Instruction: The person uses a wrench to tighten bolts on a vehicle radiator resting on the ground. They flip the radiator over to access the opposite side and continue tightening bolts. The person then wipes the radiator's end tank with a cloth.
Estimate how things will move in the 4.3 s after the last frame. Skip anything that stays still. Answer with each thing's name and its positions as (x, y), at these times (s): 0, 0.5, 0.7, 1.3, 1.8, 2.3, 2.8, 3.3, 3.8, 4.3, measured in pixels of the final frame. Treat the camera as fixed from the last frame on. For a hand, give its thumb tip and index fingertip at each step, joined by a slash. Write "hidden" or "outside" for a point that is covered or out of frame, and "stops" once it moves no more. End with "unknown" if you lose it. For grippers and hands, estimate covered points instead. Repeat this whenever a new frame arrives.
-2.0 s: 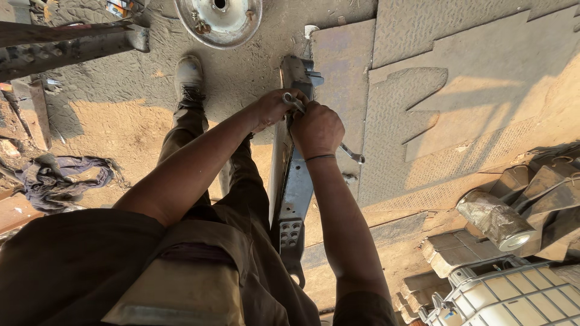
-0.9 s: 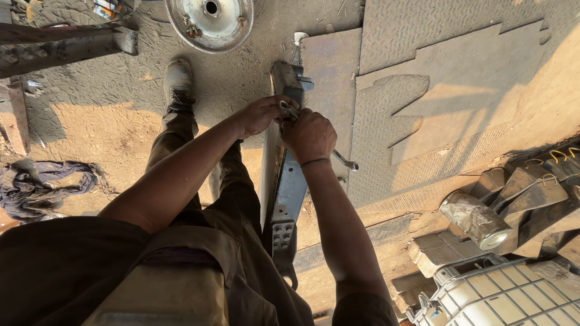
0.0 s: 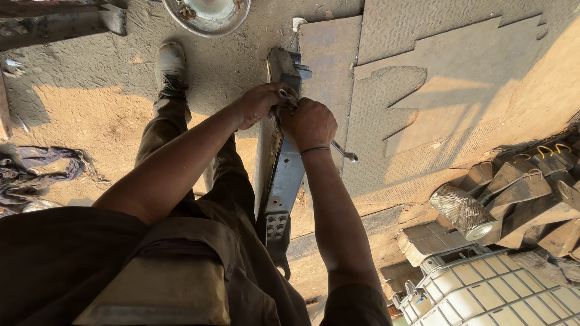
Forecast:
silver ring wrench: (318, 125) (318, 123) (320, 123) (325, 123) (325, 125) (323, 124) (324, 124) (323, 119) (332, 121) (336, 131)
left hand: (287, 97)/(296, 96) (282, 108)/(295, 100) (287, 121)/(301, 104) (291, 116)/(305, 97) (291, 120)/(305, 98) (290, 118)/(305, 97) (290, 118)/(305, 97) (291, 119)/(304, 102) (293, 120)/(307, 102) (297, 119)/(310, 105)
right hand: (284, 108)/(298, 116) (292, 107)/(304, 112) (295, 107)/(305, 114) (294, 107)/(309, 113) (297, 106)/(310, 115) (295, 105)/(307, 116) (294, 103)/(308, 116) (295, 107)/(309, 112) (308, 110)/(318, 113) (315, 116)/(323, 122)

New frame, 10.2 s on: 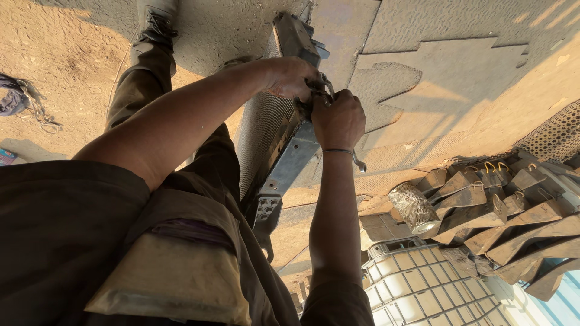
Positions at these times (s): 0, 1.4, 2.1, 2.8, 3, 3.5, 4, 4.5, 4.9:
silver ring wrench: (343, 121) (348, 106) (357, 62) (414, 90) (383, 102) (380, 56) (374, 83) (332, 51) (378, 93)
left hand: (306, 100)/(313, 87) (312, 105)/(320, 85) (325, 115)/(319, 91) (320, 112)/(320, 91) (316, 109)/(318, 91) (322, 109)/(316, 90) (320, 105)/(315, 85) stops
right hand: (323, 92)/(331, 106) (342, 91)/(340, 100) (385, 25)/(365, 23) (430, 69)/(411, 57) (354, 89)/(352, 96) (342, 80)/(352, 75) (369, 79)/(354, 73) (320, 67)/(327, 64) (359, 84)/(356, 85)

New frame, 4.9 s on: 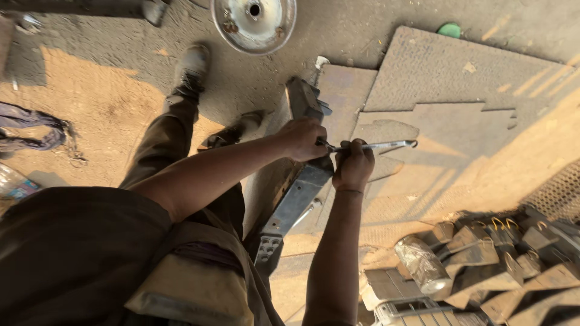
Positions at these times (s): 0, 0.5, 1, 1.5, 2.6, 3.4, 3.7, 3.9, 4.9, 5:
silver ring wrench: (373, 147) (343, 105) (369, 116) (373, 152) (375, 146) (373, 122) (376, 145) (378, 124) (377, 143) (369, 119)
right hand: (356, 139)/(354, 139) (332, 122)/(332, 123) (348, 127)/(346, 127) (358, 142)/(356, 142) (356, 138)/(353, 139) (347, 131)/(345, 132) (357, 137)/(354, 137) (353, 131)/(351, 131) (356, 139)/(352, 140) (346, 130)/(344, 131)

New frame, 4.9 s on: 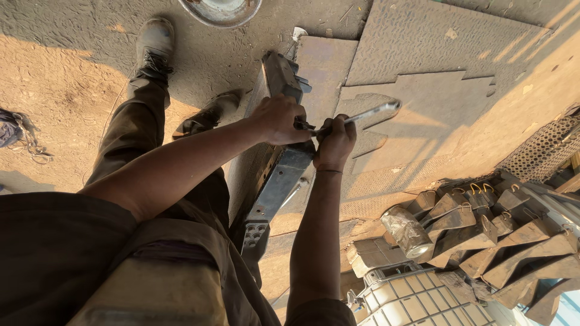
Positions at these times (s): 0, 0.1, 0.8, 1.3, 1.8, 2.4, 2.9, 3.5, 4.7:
silver ring wrench: (358, 118) (349, 92) (321, 79) (328, 79) (339, 86) (324, 79) (337, 88) (344, 90) (300, 80)
left hand: (306, 137)/(299, 118) (305, 138)/(297, 122) (301, 136)/(297, 120) (301, 136)/(298, 117) (303, 137)/(298, 114) (303, 139)/(296, 116) (303, 138)/(294, 118) (303, 138)/(298, 115) (290, 128)/(288, 120)
right hand: (337, 114)/(333, 116) (326, 105)/(324, 106) (313, 102)/(313, 103) (317, 101)/(315, 102) (321, 102)/(320, 103) (314, 100)/(314, 102) (318, 104)/(317, 104) (323, 107)/(323, 106) (295, 98)/(299, 99)

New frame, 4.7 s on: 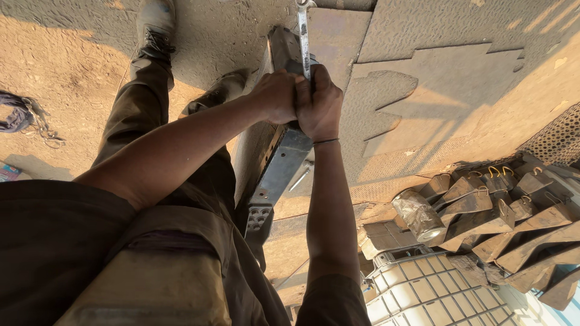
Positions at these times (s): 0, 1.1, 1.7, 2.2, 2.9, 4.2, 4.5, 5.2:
silver ring wrench: (305, 54) (328, 61) (335, 63) (369, 73) (346, 64) (363, 139) (361, 147) (336, 112)
vehicle radiator: (277, 145) (278, 144) (278, 144) (279, 143) (277, 143) (286, 134) (283, 130) (278, 144)
left hand: (296, 108)/(293, 100) (305, 112)/(299, 99) (312, 115)/(303, 101) (315, 112)/(306, 96) (314, 110)/(307, 97) unknown
right hand: (300, 75)/(305, 77) (323, 72)/(321, 79) (326, 75)/(323, 77) (354, 76)/(343, 85) (339, 67)/(331, 80) (337, 145)/(335, 146) (335, 151)/(331, 151) (317, 126)/(317, 125)

